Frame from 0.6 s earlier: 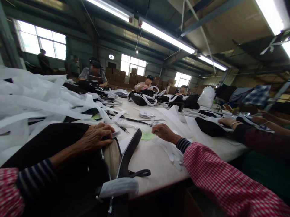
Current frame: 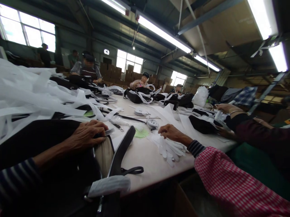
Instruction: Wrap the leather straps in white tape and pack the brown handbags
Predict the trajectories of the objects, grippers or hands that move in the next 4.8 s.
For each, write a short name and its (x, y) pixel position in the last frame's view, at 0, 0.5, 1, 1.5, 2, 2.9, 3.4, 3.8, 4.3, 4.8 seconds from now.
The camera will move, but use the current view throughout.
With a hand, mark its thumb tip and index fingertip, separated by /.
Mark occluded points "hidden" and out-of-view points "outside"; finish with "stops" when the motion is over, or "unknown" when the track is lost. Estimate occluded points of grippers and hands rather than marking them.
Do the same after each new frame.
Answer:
black handbag with white-wrapped handles: (70, 167) (70, 167) (70, 167) (70, 167) (70, 167) (70, 167) (54, 190) (53, 190) (52, 191) (57, 188)
coiled strap wrapped in white with metal clasps: (152, 124) (152, 124) (152, 124) (152, 124) (152, 124) (143, 131) (124, 154) (122, 157) (124, 154) (123, 150)
left hand: (105, 138)/(102, 139) (105, 139)/(103, 139) (104, 138)/(102, 138) (105, 139)/(102, 139) (105, 138)/(102, 139) (103, 136)/(100, 138) (98, 135)/(95, 138) (99, 135)/(94, 138) (100, 135)/(96, 138) (99, 140)/(103, 141)
right hand: (162, 136)/(158, 136) (156, 134)/(157, 136) (153, 133)/(153, 133) (158, 133)/(154, 132) (159, 138)/(154, 130) (140, 123)/(141, 125) (113, 138)/(112, 142) (112, 141)/(111, 143) (111, 141)/(109, 142) (107, 139)/(106, 141)

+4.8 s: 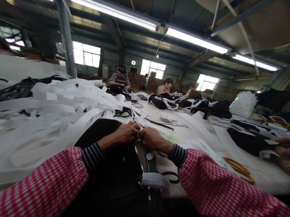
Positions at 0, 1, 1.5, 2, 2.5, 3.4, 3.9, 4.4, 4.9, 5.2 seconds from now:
left hand: (137, 139)/(139, 140) (140, 138)/(138, 140) (134, 137)/(136, 139) (136, 139)/(136, 140) (136, 138)/(138, 139) (136, 136)/(139, 135) (138, 126)/(135, 128) (140, 132)/(140, 131) stops
right hand: (143, 139)/(141, 141) (144, 140)/(142, 140) (144, 141)/(139, 140) (143, 140)/(140, 140) (141, 140)/(141, 138) (143, 140)/(139, 140) (141, 138)/(139, 137) (147, 146)/(140, 140) (141, 137)/(140, 136) (141, 128)/(141, 130)

